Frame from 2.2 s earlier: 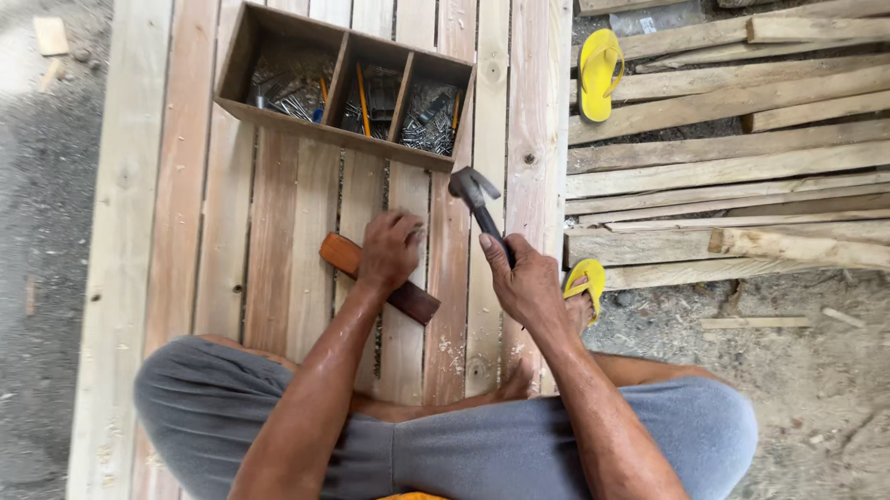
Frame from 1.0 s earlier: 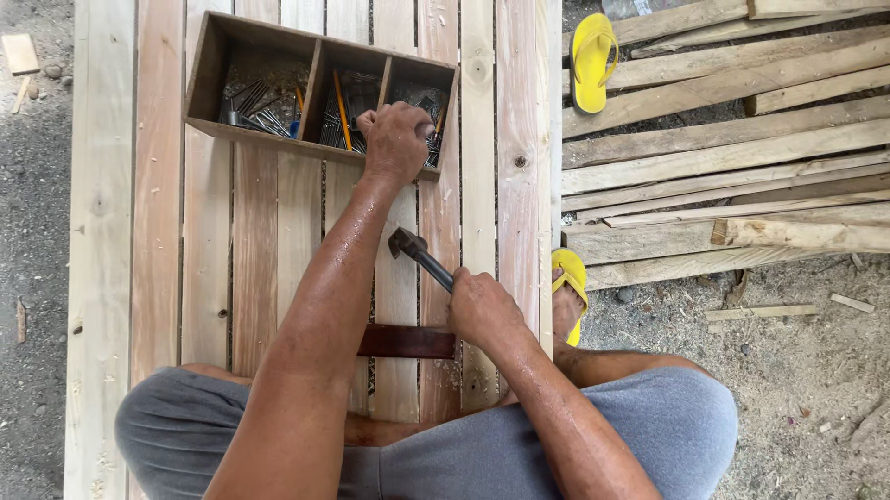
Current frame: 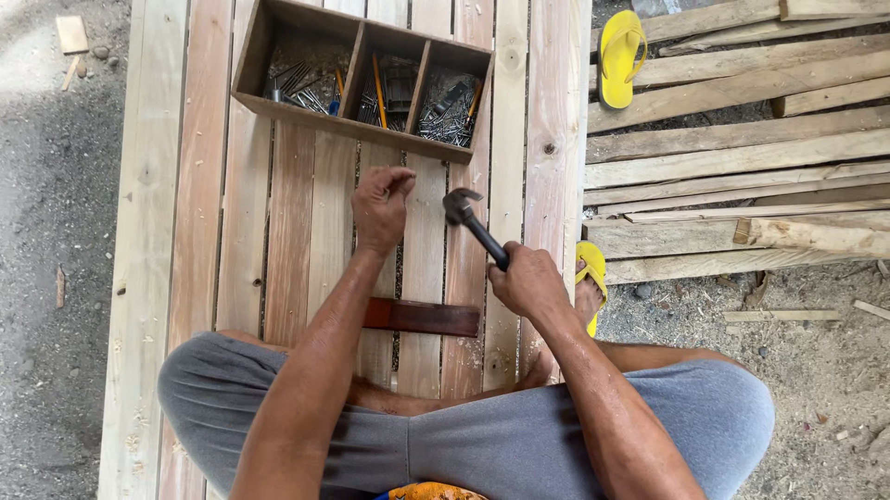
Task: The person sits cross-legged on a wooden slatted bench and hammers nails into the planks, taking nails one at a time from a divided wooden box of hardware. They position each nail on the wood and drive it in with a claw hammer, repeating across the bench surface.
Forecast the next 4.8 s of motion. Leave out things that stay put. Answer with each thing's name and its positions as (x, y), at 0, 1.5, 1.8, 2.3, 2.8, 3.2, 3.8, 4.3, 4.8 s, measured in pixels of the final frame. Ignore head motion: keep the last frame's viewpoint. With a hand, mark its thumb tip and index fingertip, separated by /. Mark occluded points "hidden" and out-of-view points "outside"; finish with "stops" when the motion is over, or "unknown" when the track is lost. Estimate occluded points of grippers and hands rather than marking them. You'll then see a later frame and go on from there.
claw hammer with black handle: (483, 235) (461, 240) (472, 244) (469, 240) (472, 241) (474, 241) (433, 215) (245, 198) (200, 200)
small steel nail: (412, 176) (420, 215) hidden hidden hidden hidden hidden hidden hidden
small steel nail: hidden hidden hidden hidden hidden (465, 109) (195, 181) (187, 195) (186, 196)
left hand: (410, 178)/(412, 173) (422, 214)/(428, 207) (429, 153)/(435, 143) (445, 120)/(455, 121) (453, 110)/(462, 114) (463, 110)/(461, 107) (188, 180)/(182, 175) (184, 198)/(185, 195) (185, 200)/(185, 196)
right hand: (494, 264)/(503, 266) (472, 267)/(483, 268) (481, 270)/(494, 271) (487, 273)/(495, 273) (490, 272)/(497, 271) (494, 273)/(499, 274) (432, 249)/(460, 256) (247, 223)/(273, 222) (208, 213)/(230, 214)

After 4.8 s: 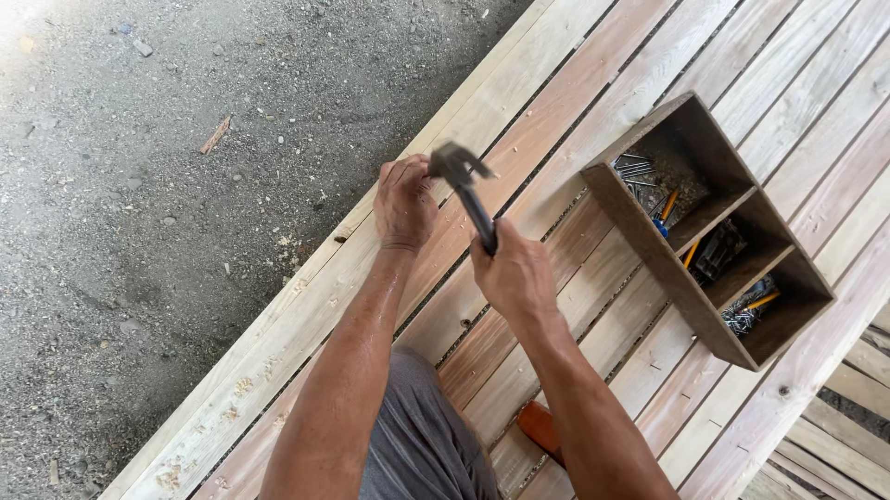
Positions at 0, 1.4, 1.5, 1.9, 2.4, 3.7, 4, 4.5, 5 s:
claw hammer with black handle: (476, 211) (704, 411) (717, 427) (730, 435) (744, 431) (666, 395) (639, 383) (634, 380) (636, 413)
small steel nail: hidden hidden hidden hidden (737, 276) (592, 315) (583, 312) (581, 311) hidden
left hand: (426, 173)/(432, 171) (732, 295)/(710, 293) (702, 284)/(688, 293) (701, 283)/(700, 279) (738, 271)/(748, 267) (589, 317)/(592, 314) (582, 313)/(590, 308) (580, 311)/(588, 312) (719, 307)/(722, 299)
right hand: (475, 229)/(492, 244) (689, 442)/(696, 455) (703, 463)/(710, 472) (717, 474)/(723, 478) (728, 465)/(730, 469) (656, 417)/(667, 435) (633, 405)/(646, 416) (628, 401)/(639, 410) (637, 446)/(645, 448)

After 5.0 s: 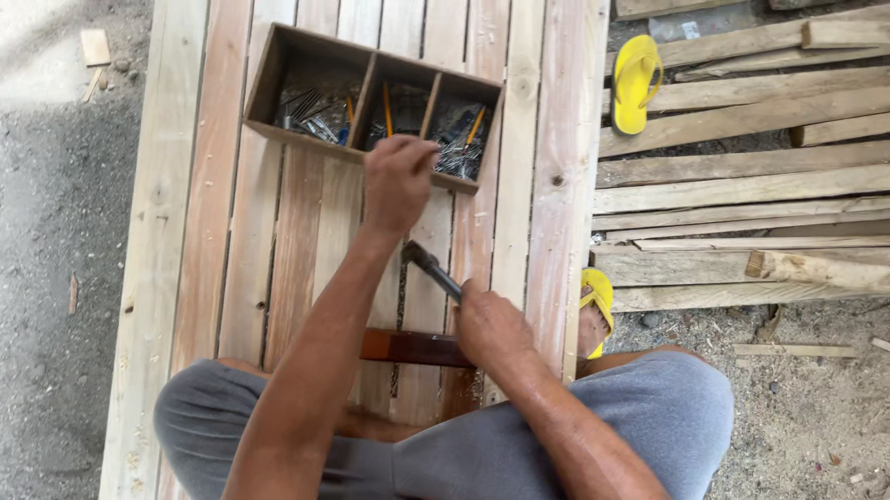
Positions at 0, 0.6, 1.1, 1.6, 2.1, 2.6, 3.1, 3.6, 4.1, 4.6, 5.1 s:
claw hammer with black handle: (445, 281) (479, 261) (491, 258) (479, 249) (400, 244) (394, 245) (381, 254) (385, 254) (384, 256) (442, 226) (571, 232)
small steel nail: hidden hidden (473, 125) (414, 133) (337, 228) (350, 229) (350, 232) (350, 230) (350, 232) hidden hidden
left hand: (431, 158)/(433, 151) (456, 146)/(466, 139) (469, 124)/(471, 132) (408, 144)/(409, 124) (339, 230)/(335, 224) (351, 234)/(349, 227) (353, 232)/(350, 224) (356, 231)/(355, 226) (352, 235)/(352, 225) (393, 178)/(398, 162) (455, 144)/(460, 147)
right hand: (459, 305)/(473, 302) (490, 292)/(507, 287) (498, 292)/(517, 287) (484, 281)/(504, 277) (401, 273)/(423, 277) (391, 264)/(410, 268) (384, 269)/(400, 270) (393, 270)/(402, 269) (392, 274)/(407, 272) (429, 252)/(449, 264) (542, 252)/(558, 269)

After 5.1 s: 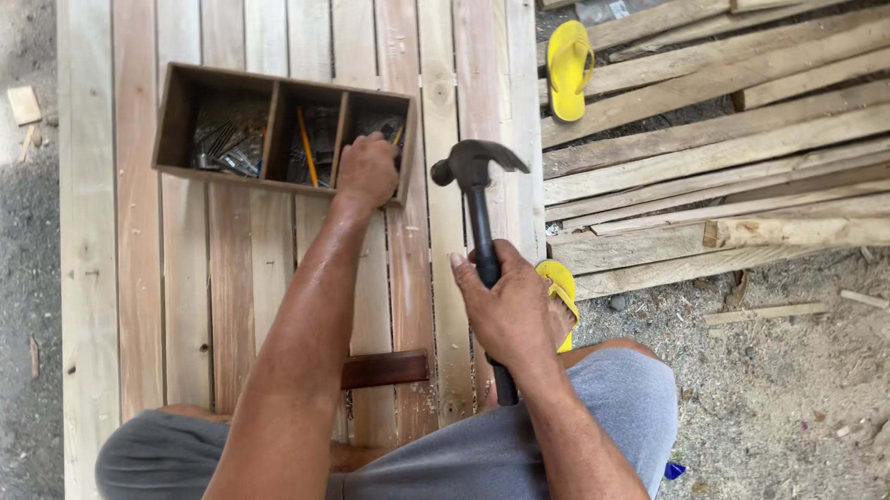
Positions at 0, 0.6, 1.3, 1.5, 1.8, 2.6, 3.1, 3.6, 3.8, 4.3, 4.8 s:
claw hammer with black handle: (483, 236) (473, 230) (457, 229) (456, 229) (454, 227) (331, 281) (272, 271) (269, 277) (286, 275) (391, 263) (505, 256)
small steel nail: hidden (380, 144) (393, 148) (396, 149) (389, 146) (248, 259) (256, 257) (257, 256) (256, 259) hidden hidden
left hand: (386, 157)/(394, 159) (375, 143)/(381, 144) (386, 151)/(390, 143) (393, 152)/(396, 147) (383, 148)/(390, 141) (246, 263)/(245, 260) (256, 261)/(255, 257) (256, 262)/(256, 254) (254, 263)/(254, 257) (315, 229)/(311, 217) (387, 166)/(390, 177)
right hand: (455, 261)/(478, 275) (448, 251)/(467, 265) (437, 253)/(454, 266) (434, 252)/(451, 263) (432, 251)/(453, 261) (333, 310)/(355, 309) (271, 293)/(291, 293) (272, 296)/(281, 294) (299, 293)/(313, 291) (387, 295)/(418, 304) (492, 283)/(513, 293)

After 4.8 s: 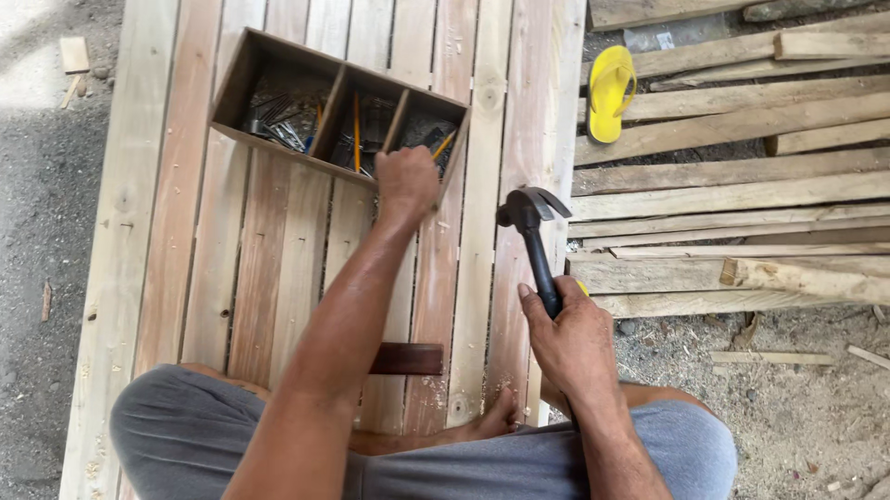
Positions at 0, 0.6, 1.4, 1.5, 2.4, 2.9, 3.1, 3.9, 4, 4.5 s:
claw hammer with black handle: (540, 264) (514, 253) (436, 235) (394, 241) (276, 245) (257, 246) (257, 243) (395, 252) (433, 254) (434, 286)
small steel nail: hidden (423, 163) (365, 152) (301, 162) (247, 225) (248, 224) (252, 223) hidden hidden hidden
left hand: (425, 161)/(425, 173) (420, 163)/(419, 165) (360, 158)/(361, 150) (298, 168)/(298, 160) (248, 226)/(245, 222) (252, 227)/(247, 220) (252, 229)/(251, 225) (292, 209)/(289, 198) (352, 189)/(353, 178) (417, 167)/(415, 165)
right hand: (524, 288)/(541, 301) (502, 284)/(519, 301) (424, 262)/(451, 270) (384, 268)/(416, 277) (265, 268)/(296, 273) (257, 261)/(280, 264) (256, 265)/(278, 266) (390, 278)/(418, 293) (423, 280)/(450, 294) (439, 317)/(457, 320)

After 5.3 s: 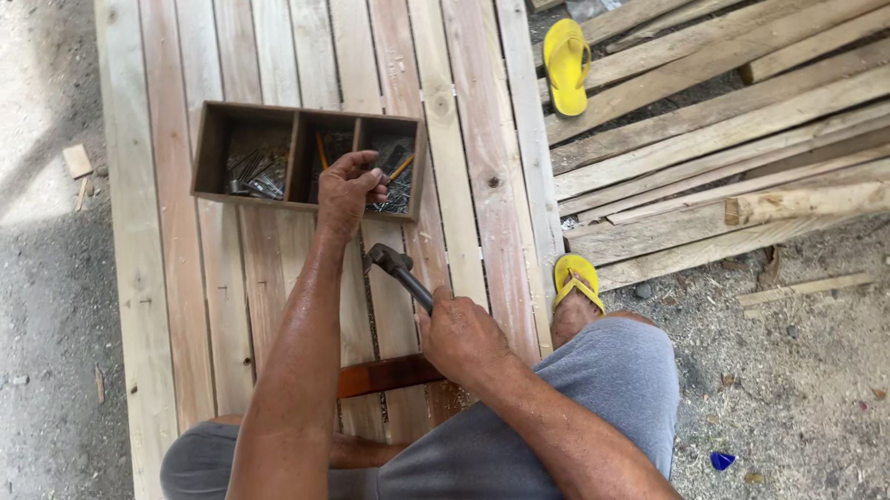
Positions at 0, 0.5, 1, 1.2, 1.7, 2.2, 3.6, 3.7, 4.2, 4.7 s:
claw hammer with black handle: (414, 287) (401, 287) (407, 279) (413, 279) (418, 265) (405, 254) (214, 294) (219, 302) (224, 299) (344, 307)
small steel nail: hidden hidden hidden hidden (391, 160) (302, 208) (224, 282) (221, 284) (219, 284) hidden
left hand: (376, 170)/(378, 158) (347, 160)/(347, 158) (392, 177)/(407, 176) (395, 179)/(406, 182) (387, 168)/(390, 164) (296, 214)/(296, 199) (224, 284)/(218, 281) (222, 285)/(217, 280) (220, 286)/(218, 281) (211, 291)/(212, 285)
right hand: (423, 316)/(441, 312) (412, 314)/(432, 314) (414, 309)/(436, 306) (419, 307)/(440, 309) (426, 294)/(448, 291) (410, 285)/(436, 278) (219, 313)/(239, 314) (224, 312)/(244, 311) (232, 311)/(252, 311) (347, 327)/(367, 327)

